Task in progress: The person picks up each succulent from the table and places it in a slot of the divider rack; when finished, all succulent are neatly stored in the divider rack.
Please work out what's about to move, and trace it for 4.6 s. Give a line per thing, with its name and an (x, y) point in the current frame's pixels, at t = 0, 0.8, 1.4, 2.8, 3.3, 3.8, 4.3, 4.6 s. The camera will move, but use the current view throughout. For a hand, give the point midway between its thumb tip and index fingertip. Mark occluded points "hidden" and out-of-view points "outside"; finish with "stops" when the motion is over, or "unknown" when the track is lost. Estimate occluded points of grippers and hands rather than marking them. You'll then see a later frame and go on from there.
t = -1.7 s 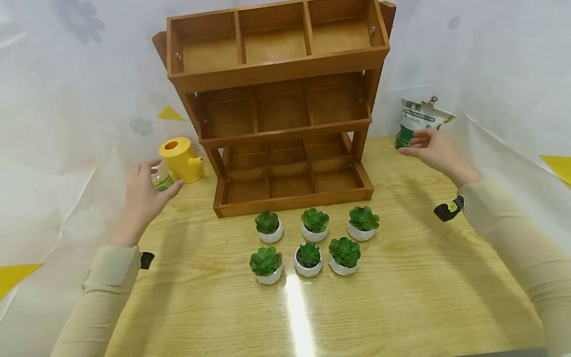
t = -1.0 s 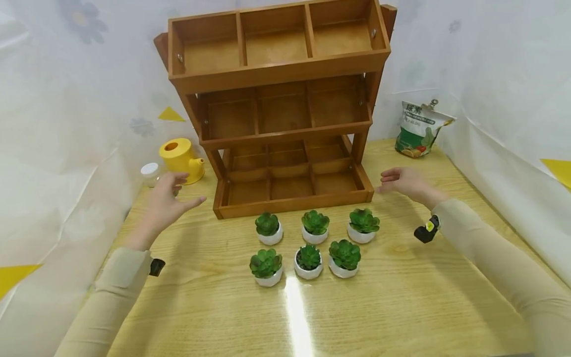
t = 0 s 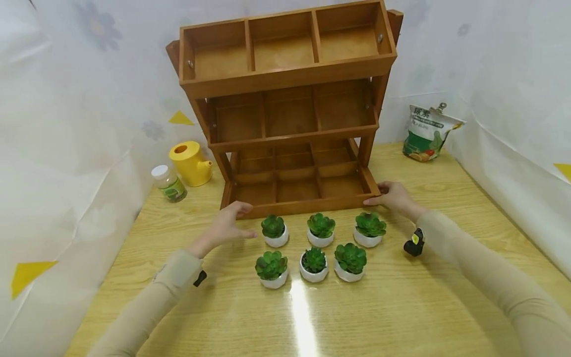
small succulent in white pot: (275, 231) (275, 231) (275, 231) (260, 210) (251, 197) stops
left hand: (257, 221) (275, 231) (278, 232) (264, 213) (255, 198) stops

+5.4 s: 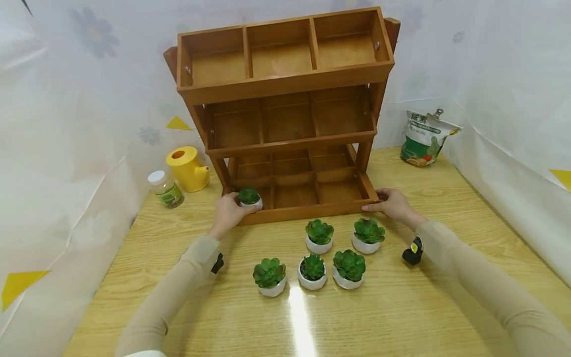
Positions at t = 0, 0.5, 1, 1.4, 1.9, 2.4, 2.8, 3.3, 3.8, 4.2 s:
left hand: (254, 205) (254, 205) (253, 205) (252, 204) (253, 211) (264, 262) (271, 278) (273, 280) stops

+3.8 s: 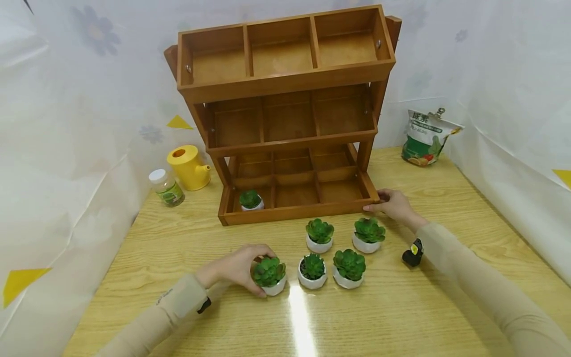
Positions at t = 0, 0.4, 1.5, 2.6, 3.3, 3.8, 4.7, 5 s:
small succulent in white pot: (269, 276) (269, 275) (277, 241) (288, 192) (294, 190) (294, 193) stops
left hand: (274, 280) (275, 279) (282, 245) (294, 193) (299, 190) (300, 194) stops

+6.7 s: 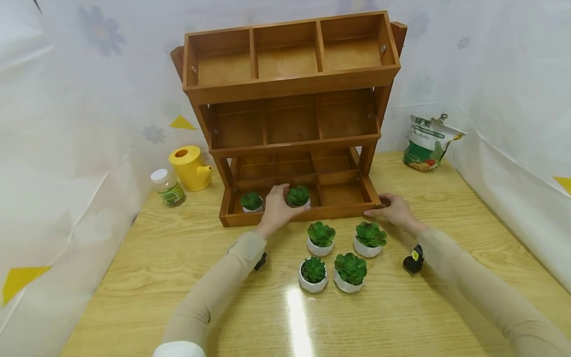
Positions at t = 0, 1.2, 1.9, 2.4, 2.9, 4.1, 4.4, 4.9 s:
small succulent in white pot: (321, 238) (321, 238) (321, 238) (321, 236) (326, 227) (341, 195) (346, 192) (347, 191)
left hand: (301, 196) (326, 234) (325, 238) (325, 239) (329, 229) (347, 198) (350, 193) (351, 192)

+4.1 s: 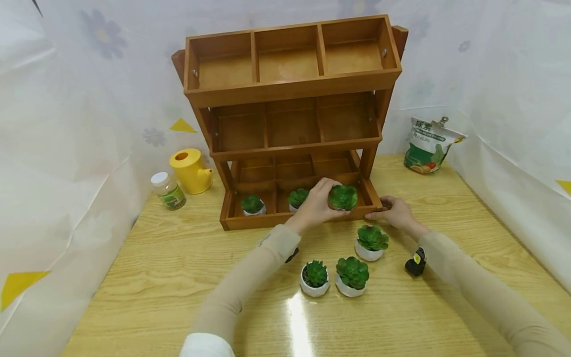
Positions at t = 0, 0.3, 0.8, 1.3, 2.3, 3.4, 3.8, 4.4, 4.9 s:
left hand: (348, 201) (351, 196) (352, 195) (350, 195) (350, 192) (351, 193) (350, 194) (343, 198) (329, 221)

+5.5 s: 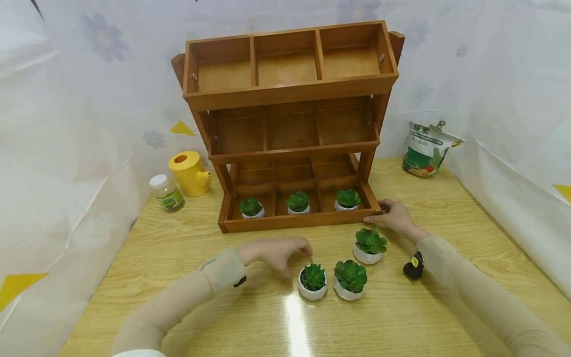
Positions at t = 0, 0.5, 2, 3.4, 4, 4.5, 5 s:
spiky succulent in white pot: (312, 281) (312, 281) (301, 261) (243, 148) (237, 135) stops
left hand: (305, 269) (311, 282) (306, 264) (249, 147) (244, 133) stops

